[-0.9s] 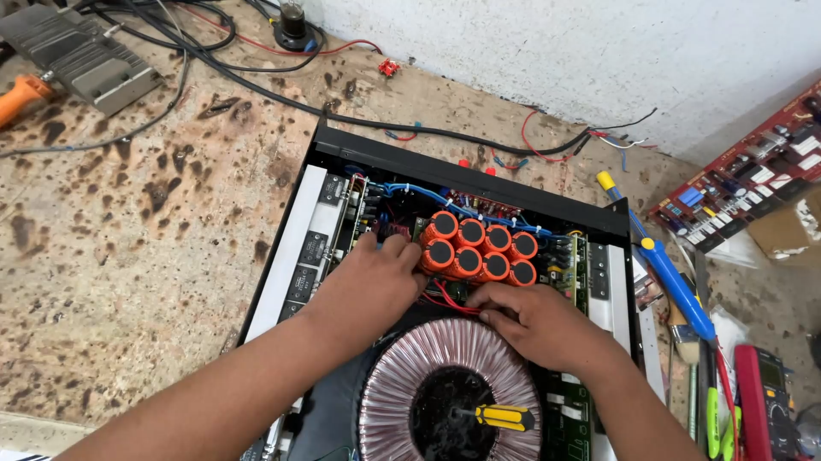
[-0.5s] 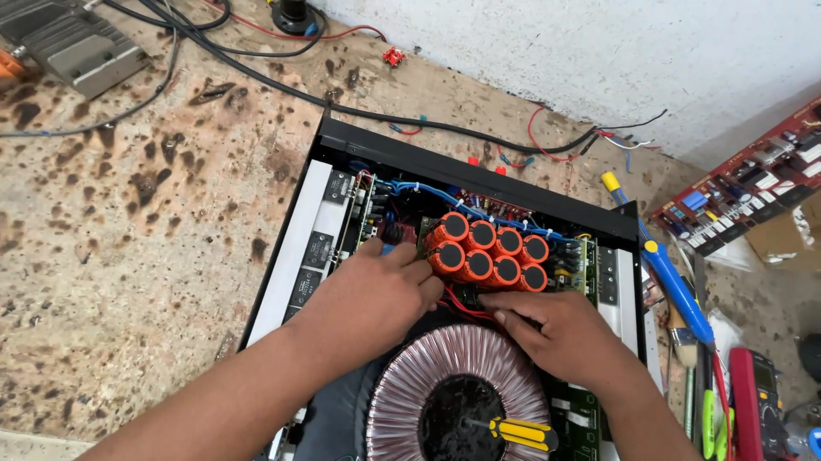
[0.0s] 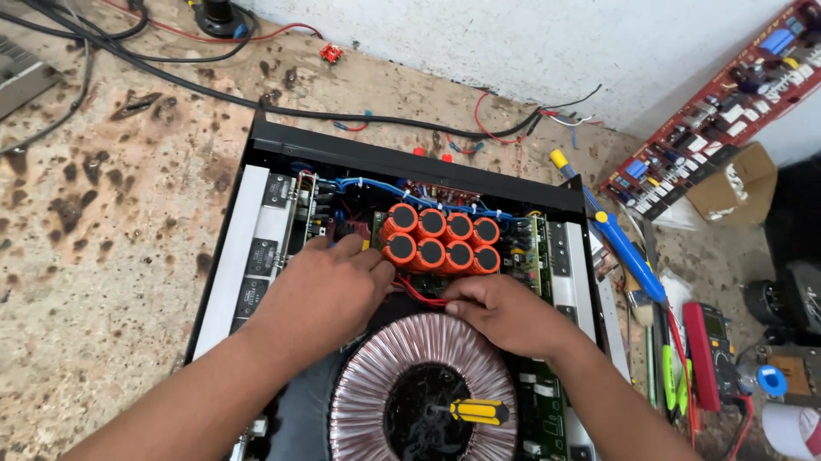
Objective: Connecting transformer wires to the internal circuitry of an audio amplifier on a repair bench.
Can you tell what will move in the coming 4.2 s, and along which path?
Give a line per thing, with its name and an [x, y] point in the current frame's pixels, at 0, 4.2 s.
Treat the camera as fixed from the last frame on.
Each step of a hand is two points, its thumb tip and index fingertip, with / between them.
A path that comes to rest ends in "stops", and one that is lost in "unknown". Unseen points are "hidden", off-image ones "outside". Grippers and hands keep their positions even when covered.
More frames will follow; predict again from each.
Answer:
clear plastic bag of zip ties: [677, 302] [688, 420]
red transformer wires: [421, 296] [444, 417]
left hand: [382, 284]/[378, 283] outside
right hand: [453, 303]/[434, 307] outside

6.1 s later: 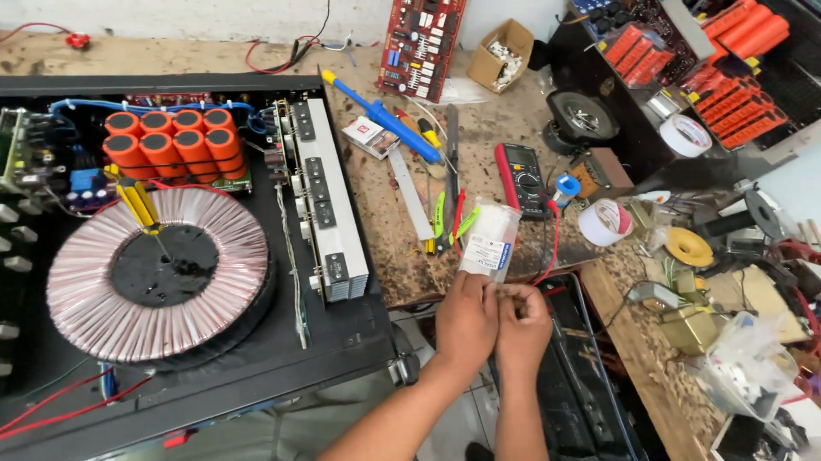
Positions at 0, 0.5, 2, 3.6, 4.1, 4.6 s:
clear plastic bag of zip ties: [489, 241] [498, 246] [516, 248] [496, 247] [486, 200] [486, 200]
left hand: [489, 289]/[487, 288] [508, 292]/[504, 302] [477, 281]/[478, 299] [482, 289]/[487, 269] unknown
right hand: [506, 297]/[503, 293] [517, 285]/[500, 294] [543, 266]/[522, 279] unknown

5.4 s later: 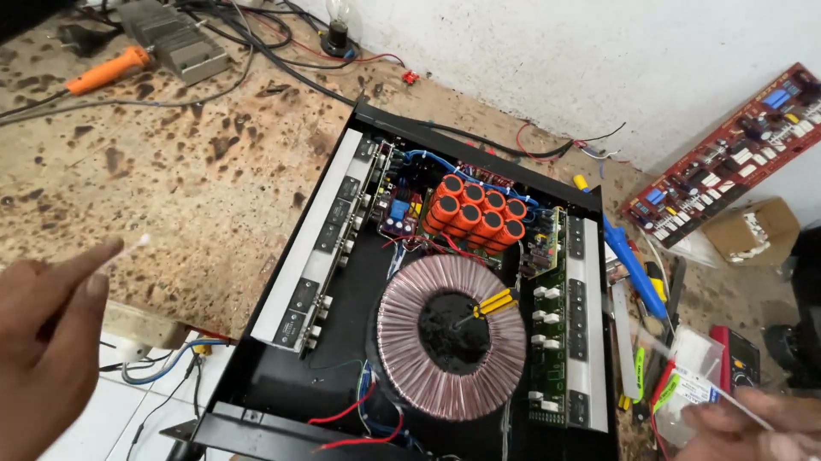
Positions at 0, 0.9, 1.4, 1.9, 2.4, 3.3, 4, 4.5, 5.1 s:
white zip tie: [708, 384] [547, 229] [521, 230] [514, 234] [489, 254] [477, 253] [476, 249] [469, 240] [482, 231]
white zip tie: [121, 255] [158, 240] stops
red transformer wires: [449, 245] [449, 245] [449, 245] [467, 254] [470, 254] [468, 252] [474, 249] [470, 241] [482, 237]
left hand: [101, 283]/[115, 240] [349, 206]/[356, 206] [450, 240]/[434, 256] [435, 243]/[421, 266] [457, 249]/[443, 265] [457, 242]/[439, 256] [449, 246]/[452, 246] [443, 243]/[437, 245] [481, 224]/[478, 216]
right hand: [743, 420]/[722, 410] [596, 226]/[599, 228] [566, 231]/[565, 239] [543, 227]/[540, 233] [507, 247]/[501, 249] [493, 243]/[483, 253] [500, 244]/[491, 260] [498, 230]/[490, 238] [490, 237]/[484, 229]

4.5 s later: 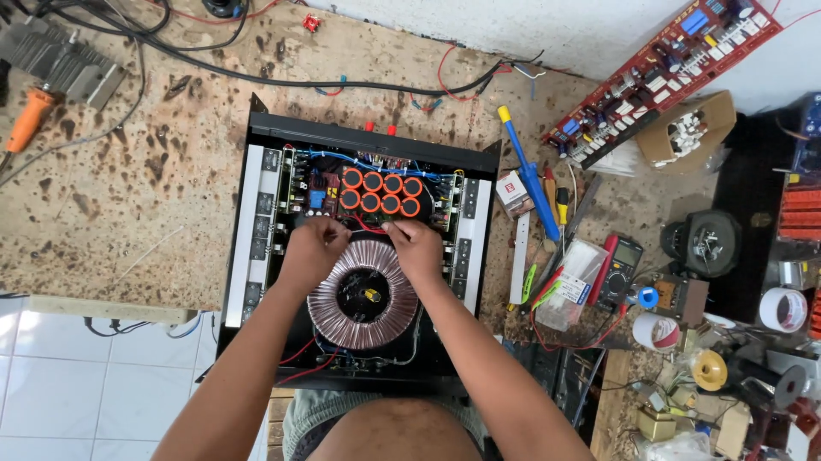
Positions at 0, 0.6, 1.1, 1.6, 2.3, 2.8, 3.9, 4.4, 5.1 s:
white zip tie: [368, 230] [375, 226] [376, 227] [374, 227] [379, 228] [379, 221] stops
red transformer wires: [369, 230] [375, 231] [376, 233] [374, 233] [376, 232] [376, 231] [381, 232] [379, 232] [390, 233]
left hand: [348, 237]/[346, 235] [370, 225]/[369, 217] [371, 232]/[373, 223] [370, 232]/[372, 225] [370, 233]/[371, 227] [359, 232]/[362, 232] [378, 228]/[376, 224] [373, 231]/[374, 227] [372, 235]/[371, 235]
right hand: [387, 224]/[387, 225] [384, 228]/[379, 220] [383, 226]/[377, 219] [375, 229]/[372, 223] [385, 227]/[381, 231] [390, 236]/[382, 229] [376, 239]/[375, 227] [380, 220]/[382, 219] [411, 242]/[404, 226]

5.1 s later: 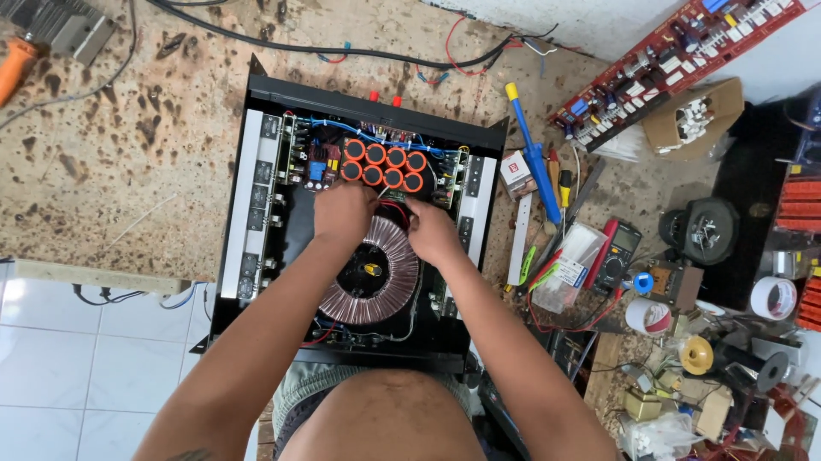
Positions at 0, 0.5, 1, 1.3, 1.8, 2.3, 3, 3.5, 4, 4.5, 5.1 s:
white zip tie: [384, 193] [387, 194] [394, 209] [393, 208] [392, 212] [383, 206] [373, 203] [375, 204] [388, 207] [398, 195] [399, 193]
red transformer wires: [391, 206] [376, 201] [373, 203] [371, 204] [372, 204] [371, 204] [368, 201] [369, 202] [382, 207] stops
left hand: [372, 208]/[371, 208] [358, 195]/[355, 204] [357, 194]/[355, 202] [356, 200]/[351, 211] [355, 200]/[346, 210] [360, 193]/[354, 200] [370, 199]/[362, 202] [368, 201]/[360, 203] [371, 206]/[373, 200] [370, 205]/[367, 209] [370, 208]/[366, 210]
right hand: [413, 216]/[406, 199] [394, 207]/[386, 201] [393, 211]/[385, 204] [401, 212]/[385, 203] [401, 219]/[384, 206] [386, 206]/[380, 202] [375, 207]/[380, 203] [375, 205]/[378, 202] [390, 221]/[375, 201] [406, 221]/[386, 204] [396, 191]/[390, 189]

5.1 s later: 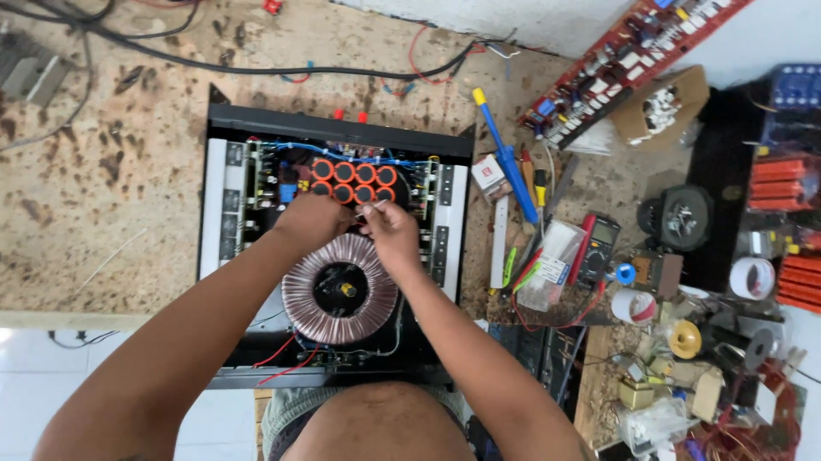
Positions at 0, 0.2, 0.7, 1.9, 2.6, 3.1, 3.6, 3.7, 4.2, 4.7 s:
clear plastic bag of zip ties: [550, 265] [550, 265] [550, 265] [550, 265] [560, 246] [571, 254] [558, 247] stops
white zip tie: [373, 207] [355, 211] [360, 210] [363, 201] stops
left hand: [343, 227]/[340, 229] [338, 221]/[332, 226] [339, 225]/[330, 231] [279, 366]/[283, 351] [548, 326]/[550, 289] [556, 280]/[550, 288] [539, 277]/[529, 268] [535, 274]/[533, 275] [549, 274]/[545, 274] [558, 280]/[554, 284]
right hand: [366, 208]/[360, 207] [362, 203]/[352, 205] [393, 205]/[381, 205] [555, 300]/[548, 290] [532, 275]/[535, 275] [565, 286]/[561, 288] [559, 282]/[558, 282] [563, 281]/[559, 280] [563, 279]/[557, 273] [564, 275]/[564, 273]

